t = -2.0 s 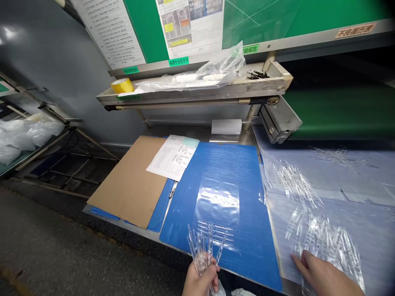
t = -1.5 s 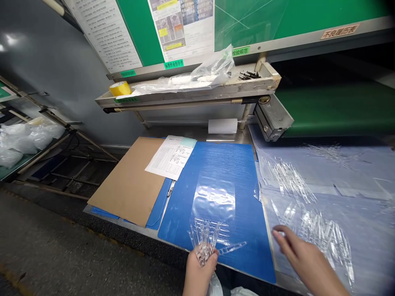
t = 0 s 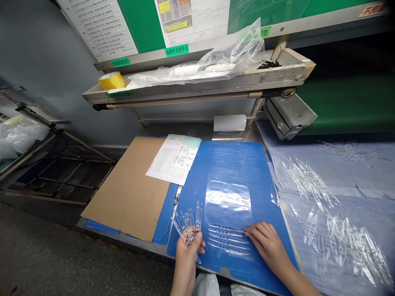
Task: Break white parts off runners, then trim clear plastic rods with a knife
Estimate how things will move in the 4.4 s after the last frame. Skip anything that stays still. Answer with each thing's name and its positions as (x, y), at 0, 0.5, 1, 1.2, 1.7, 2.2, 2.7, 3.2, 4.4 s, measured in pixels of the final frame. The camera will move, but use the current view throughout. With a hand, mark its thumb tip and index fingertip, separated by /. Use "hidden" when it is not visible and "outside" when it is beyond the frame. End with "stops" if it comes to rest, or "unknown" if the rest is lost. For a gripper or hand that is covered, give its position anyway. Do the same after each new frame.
bunch of clear plastic rods: (189, 229) (192, 232) (228, 255) (234, 263) (232, 266) (230, 268) (228, 268) (225, 265) (187, 239)
left hand: (201, 231)/(199, 231) (205, 232)/(202, 231) (221, 262)/(230, 250) (218, 274)/(234, 251) (215, 276)/(230, 249) (215, 279)/(229, 265) (214, 277)/(228, 257) (219, 274)/(226, 261) (199, 244)/(197, 237)
right hand: (247, 232)/(244, 232) (249, 233)/(244, 232) (250, 237)/(245, 236) (248, 235)/(246, 239) (253, 235)/(253, 239) (251, 245)/(250, 249) (249, 244)/(248, 248) (246, 241)/(246, 244) (254, 259)/(240, 244)

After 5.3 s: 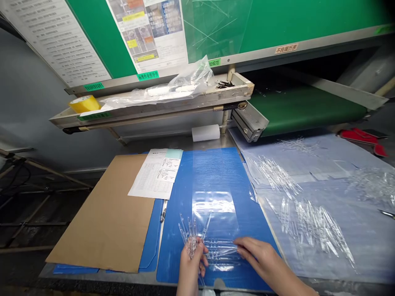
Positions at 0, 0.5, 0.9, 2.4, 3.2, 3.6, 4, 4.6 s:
bunch of clear plastic rods: (192, 239) (176, 234) (179, 234) (182, 234) (178, 234) (179, 239) (197, 239) (185, 234)
clear plastic rod: (221, 249) (219, 236) (214, 236) (213, 235) (213, 235) (213, 235) hidden hidden
clear plastic rod: hidden hidden (192, 220) (213, 230) (213, 230) (213, 230) hidden hidden
clear plastic rod: hidden hidden hidden (201, 225) (214, 226) stops
left hand: (204, 240)/(202, 241) (188, 230)/(186, 231) (190, 232)/(188, 232) (192, 233)/(191, 235) (188, 232)/(189, 230) (191, 239)/(190, 239) (207, 243)/(204, 246) (195, 232)/(197, 239)
right hand: (238, 248)/(233, 249) (240, 237)/(237, 240) (233, 235)/(230, 238) (233, 230)/(228, 230) (235, 228)/(230, 230) (230, 226)/(226, 228) (225, 233)/(217, 233) (226, 233)/(224, 239)

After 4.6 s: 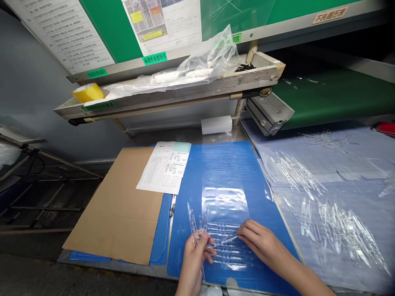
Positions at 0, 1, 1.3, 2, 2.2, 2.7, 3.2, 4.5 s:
bunch of clear plastic rods: (197, 232) (193, 230) (209, 233) (186, 224) (187, 225) (215, 229) (213, 227) hidden
clear plastic rod: (225, 241) (225, 220) (223, 220) (223, 220) (223, 220) hidden hidden hidden
clear plastic rod: hidden (209, 224) (226, 234) (223, 217) (223, 217) hidden hidden hidden
clear plastic rod: hidden hidden hidden hidden hidden (225, 226) (227, 233) (222, 211)
left hand: (208, 231)/(209, 237) (205, 231)/(203, 232) (218, 239)/(214, 240) (196, 224)/(196, 227) (197, 224)/(198, 225) (218, 233)/(224, 238) (219, 229)/(223, 236) unknown
right hand: (242, 234)/(239, 239) (244, 222)/(239, 222) (241, 227)/(233, 226) (242, 218)/(238, 219) (242, 218)/(238, 219) (237, 224)/(235, 230) (237, 225)/(236, 231) (239, 213)/(236, 213)

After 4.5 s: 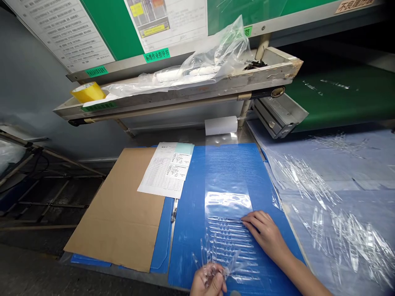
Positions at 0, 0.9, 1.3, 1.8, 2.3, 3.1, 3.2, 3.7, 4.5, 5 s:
bunch of clear plastic rods: hidden (201, 246) (202, 240) (203, 237) (196, 233) (191, 234) (191, 234) (205, 242) (190, 226) (192, 227)
clear plastic rod: hidden (226, 245) (227, 243) (228, 241) (226, 232) (227, 216) (227, 215) (226, 216) (226, 216) hidden
clear plastic rod: hidden hidden hidden hidden hidden (212, 232) (212, 232) (221, 225) (229, 213) (226, 212)
right hand: (245, 222)/(241, 221) (246, 233)/(239, 226) (246, 242)/(239, 242) (248, 240)/(241, 241) (249, 226)/(243, 229) (246, 218)/(242, 218) (246, 217)/(242, 218) (246, 218)/(238, 209) (251, 216)/(245, 216) (244, 213)/(240, 213)

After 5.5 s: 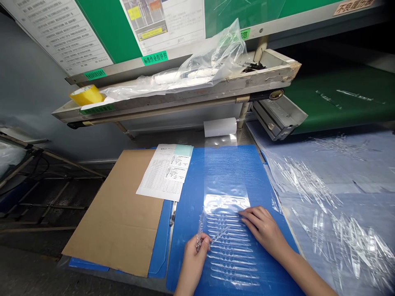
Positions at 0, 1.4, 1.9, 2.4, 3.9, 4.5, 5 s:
bunch of clear plastic rods: (200, 234) (190, 227) (223, 239) (186, 224) hidden hidden hidden
clear plastic rod: (217, 236) (225, 211) (224, 210) (224, 210) hidden hidden hidden
clear plastic rod: hidden hidden (228, 235) (227, 221) (224, 208) hidden hidden
clear plastic rod: hidden hidden hidden hidden (185, 210) (209, 216) (224, 225)
left hand: (209, 236)/(211, 244) (199, 227)/(206, 232) (223, 243)/(228, 251) (197, 221)/(203, 225) (194, 217)/(198, 221) (205, 222)/(209, 234) (219, 223)/(223, 235)
right hand: (243, 220)/(237, 215) (244, 212)/(240, 214) (241, 225)/(236, 228) (246, 220)/(242, 223) (244, 211)/(240, 212) (241, 205)/(237, 204) (236, 219)/(231, 222)

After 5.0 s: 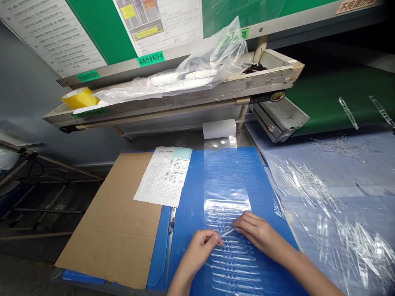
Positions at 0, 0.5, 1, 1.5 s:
clear plastic rod: (226, 234) (225, 202) (222, 203) (225, 200)
left hand: (220, 232)/(224, 245) (195, 223)/(195, 229) (202, 228)/(207, 236) (222, 218)/(222, 206)
right hand: (239, 227)/(233, 230) (243, 206)/(239, 208) (237, 207)/(236, 206) (393, 247)/outside

